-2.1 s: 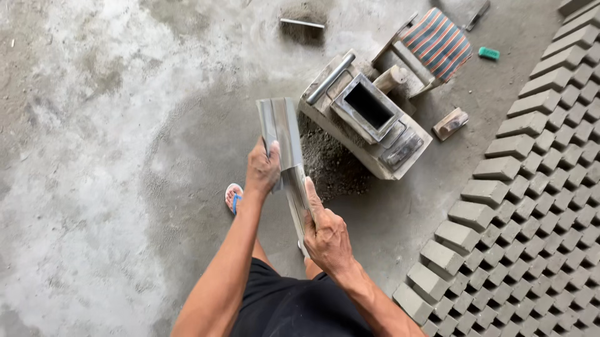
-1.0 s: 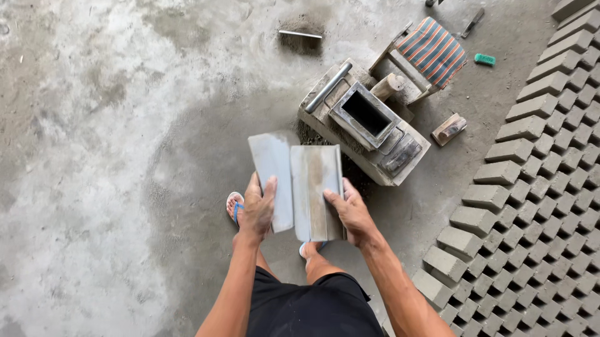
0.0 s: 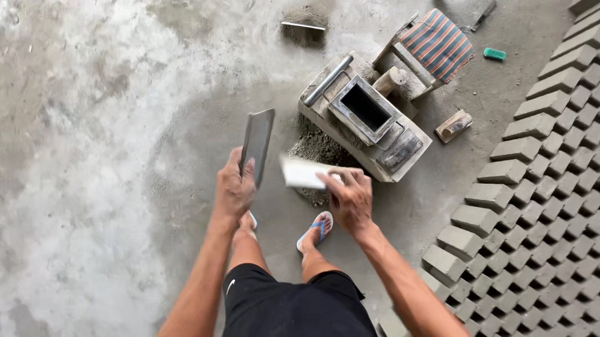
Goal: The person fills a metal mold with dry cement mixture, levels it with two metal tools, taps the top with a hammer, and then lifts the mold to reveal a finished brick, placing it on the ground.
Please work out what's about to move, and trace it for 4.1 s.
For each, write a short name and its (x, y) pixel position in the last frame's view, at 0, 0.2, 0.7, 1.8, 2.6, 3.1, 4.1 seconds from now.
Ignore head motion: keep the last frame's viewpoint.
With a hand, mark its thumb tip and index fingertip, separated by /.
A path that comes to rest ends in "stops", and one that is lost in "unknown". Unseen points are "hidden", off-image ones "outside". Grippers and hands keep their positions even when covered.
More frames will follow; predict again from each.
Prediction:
pale metal scraper plate: (257, 145) (326, 166) (253, 194) (317, 204) (315, 204) (277, 141) (293, 173)
metal scraper plate: (314, 174) (333, 186) (308, 229) (365, 210) (368, 221) (371, 171) (376, 183)
left hand: (252, 166)/(257, 159) (301, 189)/(315, 175) (252, 200)/(255, 195) (302, 216)/(311, 221) (298, 208)/(294, 199) (258, 138)/(242, 118) (283, 173)/(280, 172)
right hand: (332, 190)/(319, 181) (330, 208)/(316, 206) (329, 238)/(314, 235) (372, 219)/(370, 215) (375, 231)/(385, 227) (387, 194)/(397, 192) (390, 186)/(384, 192)

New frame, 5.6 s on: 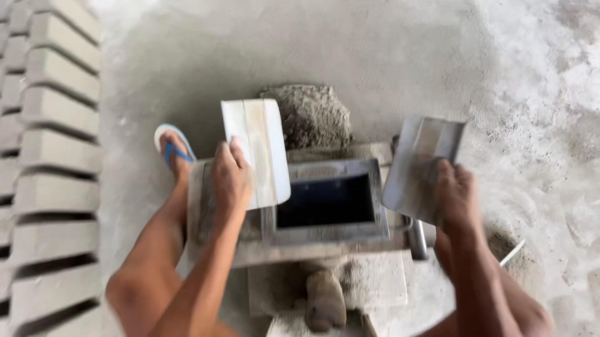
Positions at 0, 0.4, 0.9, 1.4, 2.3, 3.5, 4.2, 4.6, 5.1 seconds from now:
pale metal scraper plate: (257, 152) (290, 74) (280, 69) (279, 70) (283, 73) (284, 90) (287, 105) (299, 118) (315, 171)
metal scraper plate: (422, 168) (368, 90) (323, 87) (321, 113) (322, 93) (348, 128) (372, 114) (373, 121) (338, 239)
left hand: (234, 147)/(235, 158) (283, 93)/(280, 89) (276, 83)/(275, 83) (273, 81)/(273, 83) (278, 86)/(276, 88) (284, 106)/(281, 104) (283, 143)/(276, 124) (281, 144)/(280, 130) (290, 186)/(305, 177)
right hand: (434, 161)/(425, 175) (377, 91)/(376, 90) (337, 86)/(327, 91) (312, 93)/(311, 95) (336, 97)/(337, 98) (343, 122)/(340, 112) (374, 150)/(363, 131) (389, 149)/(383, 136) (358, 229)/(351, 230)

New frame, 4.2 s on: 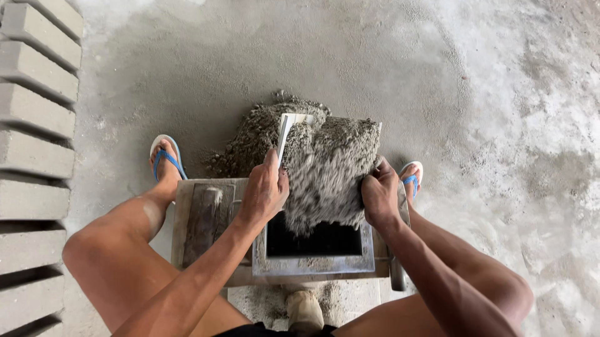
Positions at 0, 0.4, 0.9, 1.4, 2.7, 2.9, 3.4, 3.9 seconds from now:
pale metal scraper plate: (289, 140) (301, 157) (311, 206) (263, 130) (289, 203) (294, 192) (277, 105) (261, 118)
metal scraper plate: (366, 154) (368, 166) (329, 273) (325, 167) (330, 212) (343, 270) (341, 134) (290, 162)
left hand: (282, 176)/(276, 156) (282, 180)/(281, 167) (287, 220)/(301, 210) (258, 147)/(256, 139) (289, 242)/(282, 223) (277, 216)/(285, 196) (264, 128)/(266, 120) (252, 130)/(253, 131)
right hand: (365, 189)/(357, 171) (381, 193)/(376, 181) (349, 267)/(342, 267) (332, 159)/(329, 161) (356, 245)/(343, 220) (383, 274)/(358, 273) (358, 138)/(353, 131) (300, 159)/(297, 160)

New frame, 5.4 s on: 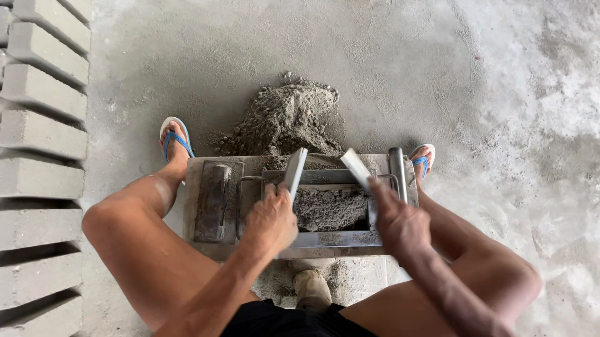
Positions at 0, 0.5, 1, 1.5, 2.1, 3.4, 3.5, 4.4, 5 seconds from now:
pale metal scraper plate: (293, 176) (333, 193) (251, 141) (272, 83) (257, 100) (297, 195) (296, 197) (240, 148) (257, 134)
metal scraper plate: (360, 172) (333, 242) (374, 150) (314, 116) (298, 146) (348, 192) (354, 189) (373, 150) (318, 135)
left hand: (287, 221)/(284, 199) (314, 210)/(329, 193) (247, 154)/(245, 152) (268, 84)/(266, 99) (250, 101)/(245, 112) (295, 240)/(288, 218) (295, 242)/(289, 222) (234, 149)/(230, 157) (249, 138)/(249, 142)
right hand: (396, 217)/(374, 190) (379, 239)/(359, 233) (385, 164)/(390, 160) (328, 116)/(324, 111) (312, 145)/(312, 150) (367, 231)/(359, 204) (379, 229)/(370, 205) (386, 154)/(385, 143) (330, 131)/(333, 132)

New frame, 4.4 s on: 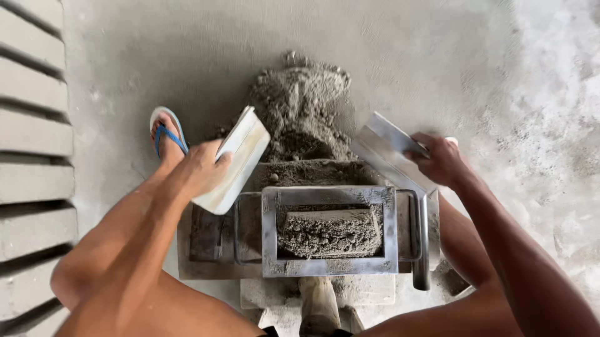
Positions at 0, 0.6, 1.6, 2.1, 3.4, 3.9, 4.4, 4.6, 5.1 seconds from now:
pale metal scraper plate: (236, 159) (256, 136) (216, 155) (223, 169) (338, 232) (234, 206) (298, 79) (300, 113) (284, 124)
metal scraper plate: (392, 154) (332, 145) (314, 162) (322, 161) (334, 252) (435, 221) (336, 97) (317, 114) (329, 122)
left hand: (229, 162)/(226, 169) (248, 145)/(248, 146) (200, 162)/(201, 179) (210, 174)/(214, 183) (309, 244)/(341, 229) (228, 220)/(232, 225) (291, 99)/(289, 96) (292, 139)/(289, 133) (238, 194)/(237, 195)
right hand: (407, 161)/(406, 146) (343, 136)/(346, 137) (330, 150)/(318, 145) (325, 156)/(319, 144) (377, 264)/(365, 261) (435, 251)/(438, 268) (343, 105)/(343, 86) (325, 130)/(315, 103) (440, 208)/(437, 198)

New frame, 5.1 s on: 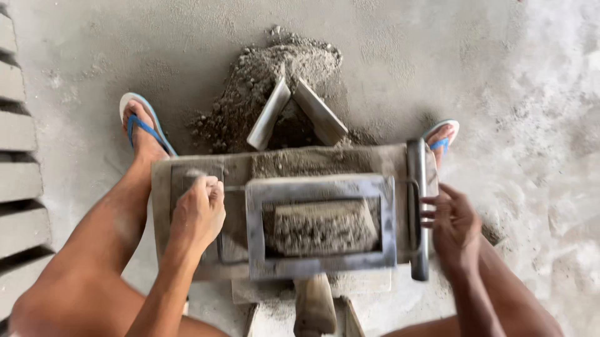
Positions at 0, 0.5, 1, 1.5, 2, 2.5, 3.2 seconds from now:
wooden press block with handle: hidden hidden outside outside outside (331, 254) (335, 228)
steel rod: (418, 208) (418, 208) (418, 208) (418, 208) (418, 208) (418, 208) (455, 211)
left hand: (219, 192)/(218, 193) (223, 207)/(219, 212) (73, 273)/(85, 274) (175, 334)/(159, 326) outside (374, 301)/(346, 246) (391, 258)/(369, 217)
right hand: (443, 202)/(438, 190) (427, 217)/(414, 216) (183, 288)/(177, 290) outside/(129, 334) outside (447, 213)/(455, 200) (458, 199)/(453, 208)

